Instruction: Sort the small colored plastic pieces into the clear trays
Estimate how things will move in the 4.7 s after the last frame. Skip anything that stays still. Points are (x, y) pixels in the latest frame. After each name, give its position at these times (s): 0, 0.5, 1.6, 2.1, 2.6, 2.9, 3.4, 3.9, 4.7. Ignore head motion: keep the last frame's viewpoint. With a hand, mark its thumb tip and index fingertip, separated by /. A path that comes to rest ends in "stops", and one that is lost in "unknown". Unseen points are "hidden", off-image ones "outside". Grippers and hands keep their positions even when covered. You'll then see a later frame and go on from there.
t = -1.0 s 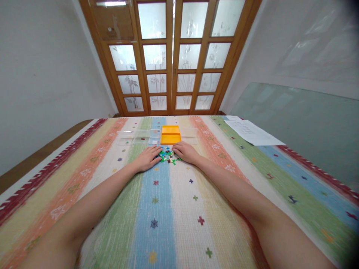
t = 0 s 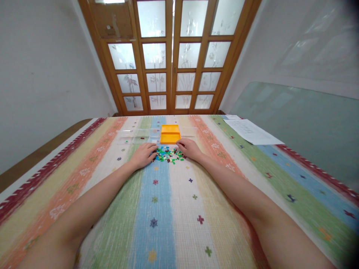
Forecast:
small yellow plastic piece: hidden hidden hidden (153, 150) (150, 146) (149, 143) (149, 138) hidden hidden
left hand: (157, 154)/(160, 149) (151, 151)/(153, 151) (147, 152)/(148, 152) (153, 152)/(153, 151) (150, 147)/(150, 146) (149, 145)/(150, 144) (149, 139)/(149, 138) (152, 140)/(154, 139) (154, 146)/(156, 146)
right hand: (178, 145)/(176, 146) (178, 149)/(176, 149) (177, 149)/(176, 150) (177, 149)/(176, 150) (177, 149)/(176, 150) (177, 149)/(176, 150) (177, 149)/(176, 150) (176, 148)/(177, 150) (169, 152)/(166, 150)

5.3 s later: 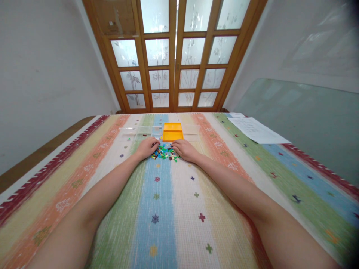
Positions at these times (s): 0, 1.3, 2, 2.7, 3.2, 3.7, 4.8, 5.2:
left hand: (158, 145)/(160, 145) (168, 150)/(171, 147) (163, 146)/(166, 147) (161, 146)/(165, 145) (160, 147)/(165, 147) (161, 147)/(165, 147) (162, 148)/(166, 146) (158, 145)/(162, 145)
right hand: (172, 148)/(170, 148) (176, 144)/(174, 146) (172, 148)/(168, 148) (172, 147)/(168, 145) (177, 141)/(171, 141) (176, 142)/(171, 145) (175, 145)/(175, 149) (173, 147)/(172, 149)

